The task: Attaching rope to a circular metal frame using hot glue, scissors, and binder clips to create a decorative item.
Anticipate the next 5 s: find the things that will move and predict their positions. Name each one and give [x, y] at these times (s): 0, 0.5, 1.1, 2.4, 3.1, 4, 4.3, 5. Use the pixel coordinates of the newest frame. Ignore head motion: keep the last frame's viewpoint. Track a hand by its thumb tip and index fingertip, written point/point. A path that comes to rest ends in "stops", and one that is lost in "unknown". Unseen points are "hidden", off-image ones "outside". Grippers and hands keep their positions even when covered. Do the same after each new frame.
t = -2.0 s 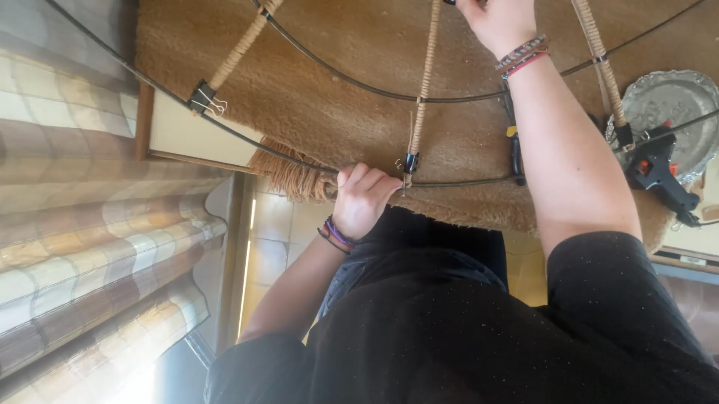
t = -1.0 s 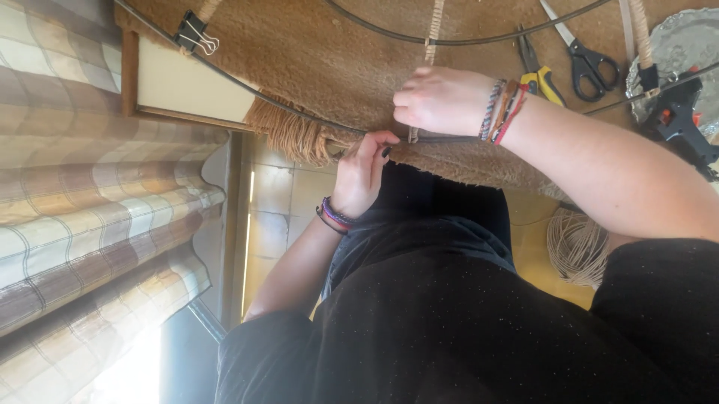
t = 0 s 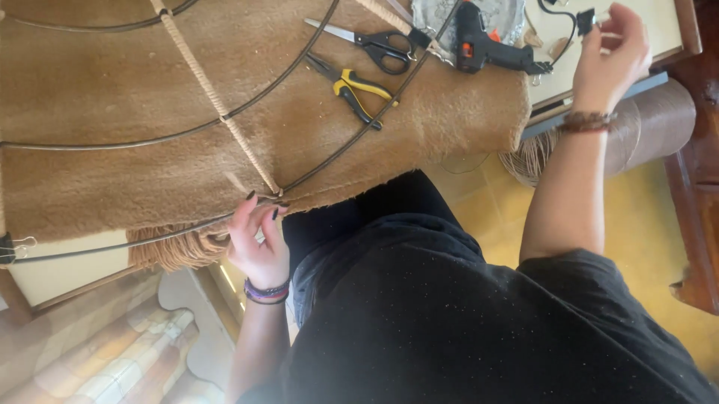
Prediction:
black binder clip: [585, 21] [563, 9] stops
black-handled scissors: [371, 43] [371, 43] [367, 39] [361, 149] [341, 161] [306, 170] [307, 164] [311, 102]
short piece of beige rope: [236, 183] [236, 183] [236, 183] [254, 154] [253, 155] [262, 150] [259, 142] [293, 136]
left hand: [263, 208]/[255, 198] [322, 207]/[332, 208] [238, 217]/[214, 199] [261, 177]/[257, 177] [260, 175]/[257, 175] [267, 171]/[265, 176] [264, 165]/[261, 166] [295, 170]/[303, 166]
right hand: [598, 33]/[607, 9] [533, 48]/[525, 40] [389, 46]/[393, 28] [379, 169]/[361, 145] [351, 187]/[344, 161] [311, 195]/[318, 169] [309, 189]/[320, 161] [334, 110]/[320, 101]

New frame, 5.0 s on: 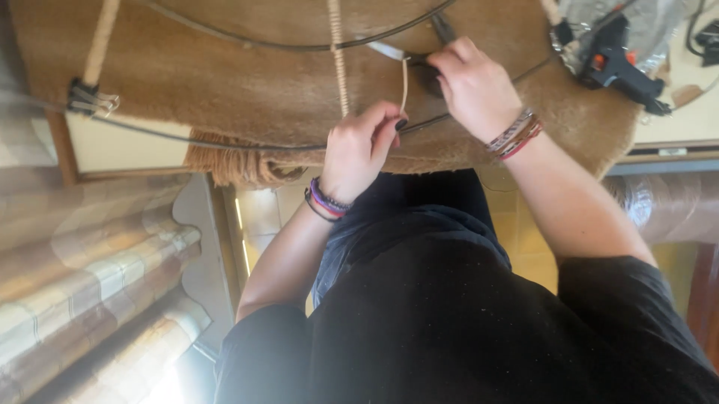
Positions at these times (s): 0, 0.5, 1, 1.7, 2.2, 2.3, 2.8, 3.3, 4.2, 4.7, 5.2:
yellow and black pliers: [445, 30] [445, 30] [445, 30] [456, 46] [451, 44] [458, 47] [475, 51] [413, 119] [393, 125] stops
short piece of beige rope: [404, 85] [674, 123] hidden hidden hidden hidden hidden hidden hidden hidden hidden
left hand: [392, 121]/[402, 119] [474, 134]/[495, 122] [364, 135]/[369, 130] [348, 144]/[347, 149] [353, 143]/[351, 147] [352, 141]/[351, 144] [350, 140]/[338, 141] [342, 140]/[341, 142] [348, 137]/[339, 131] [346, 138]/[341, 130] [347, 137]/[349, 127]
right hand: [441, 75]/[432, 61] [693, 92]/[665, 78] [583, 86]/[569, 80] [459, 90]/[485, 26] [481, 30]/[455, 5] [475, 40]/[477, 34] [489, 45]/[504, 31] [438, 108]/[431, 99] [412, 107]/[416, 109] [410, 109]/[415, 111] [406, 112]/[411, 110]

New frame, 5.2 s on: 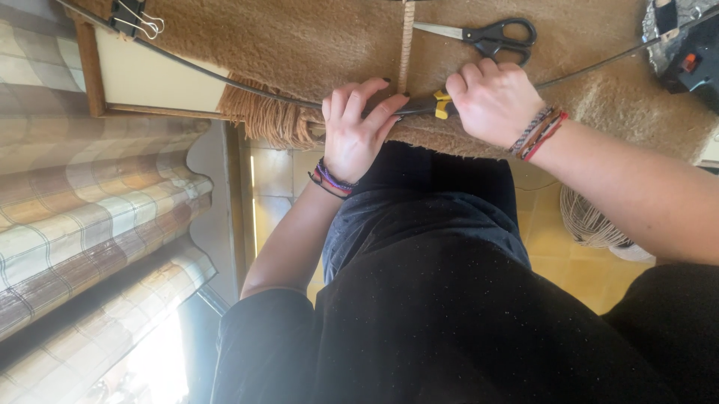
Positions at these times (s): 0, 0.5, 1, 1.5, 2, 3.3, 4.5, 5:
yellow and black pliers: [442, 104] [439, 104] [440, 100] [442, 102] [544, 27] [523, 10] stops
black and orange hot glue gun: [697, 62] [697, 62] [697, 62] [697, 62] [697, 62] [718, 57] [470, 49] [458, 78]
left hand: [395, 109]/[402, 99] [396, 109]/[401, 99] [396, 108]/[401, 98] [395, 111]/[377, 86] [399, 109]/[379, 115] [393, 113]/[375, 110] [392, 95]/[389, 102] [386, 99]/[391, 109]
right hand: [461, 91]/[466, 90] [460, 90]/[462, 89] [468, 88]/[463, 80] [471, 95]/[468, 91] [533, 43]/[582, 37] outside [489, 68]/[479, 63] [473, 103]/[463, 85]

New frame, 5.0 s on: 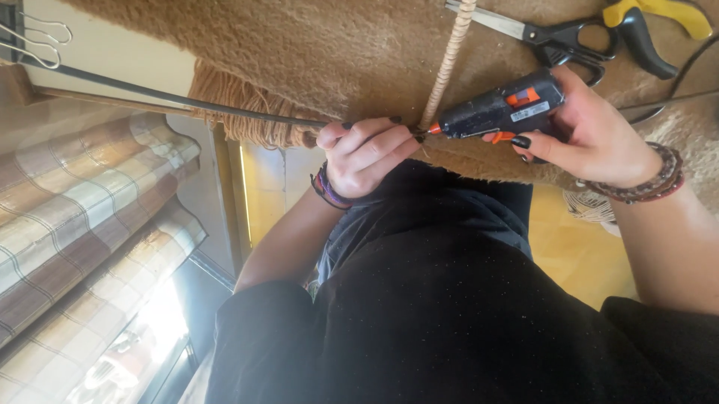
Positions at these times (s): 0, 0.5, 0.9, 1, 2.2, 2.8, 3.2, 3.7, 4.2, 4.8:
black and orange hot glue gun: [508, 107] [502, 111] [500, 113] [500, 114] [498, 114] [501, 116] [504, 119] [507, 123] stops
right hand: [521, 141]/[510, 109] [515, 138]/[523, 106] [513, 142]/[520, 108] [513, 143]/[518, 107] [509, 143]/[520, 108] [513, 144]/[528, 104] [515, 146]/[527, 105] [520, 147]/[521, 112] stops

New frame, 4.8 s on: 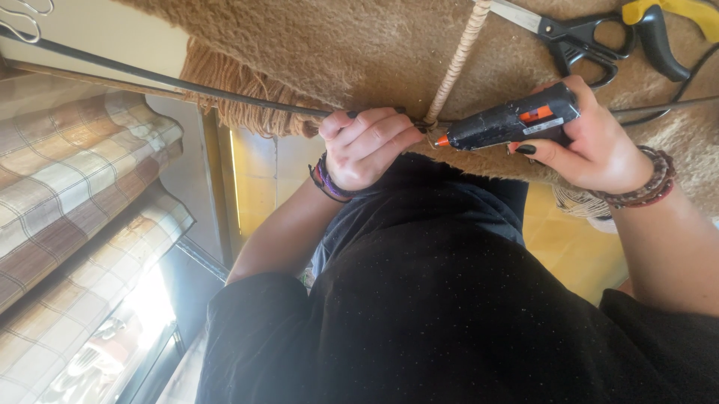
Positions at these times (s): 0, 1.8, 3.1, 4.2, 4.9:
black and orange hot glue gun: [520, 121] hidden outside stops
left hand: [410, 124]/[419, 133] [427, 119]/[412, 117] [429, 120]/[407, 122] [429, 98]/[433, 58] [434, 93]/[427, 90]

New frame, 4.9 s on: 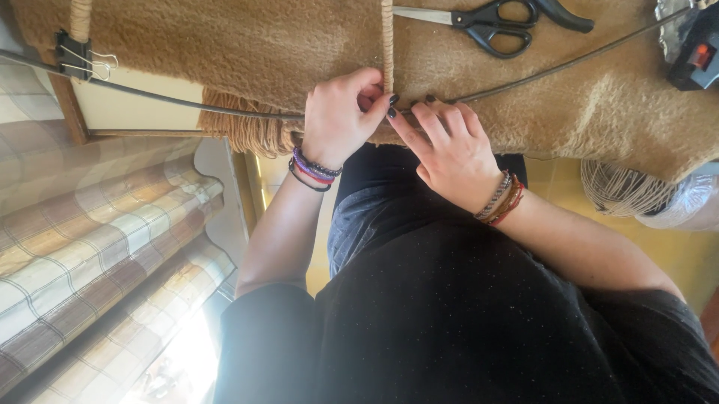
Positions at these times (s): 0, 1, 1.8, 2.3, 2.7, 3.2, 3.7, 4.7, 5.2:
right hand: [427, 152]/[393, 115] [410, 171]/[395, 154] [410, 150]/[402, 149] [413, 149]/[405, 149] [407, 153]/[399, 147] [405, 156]/[400, 153] stops

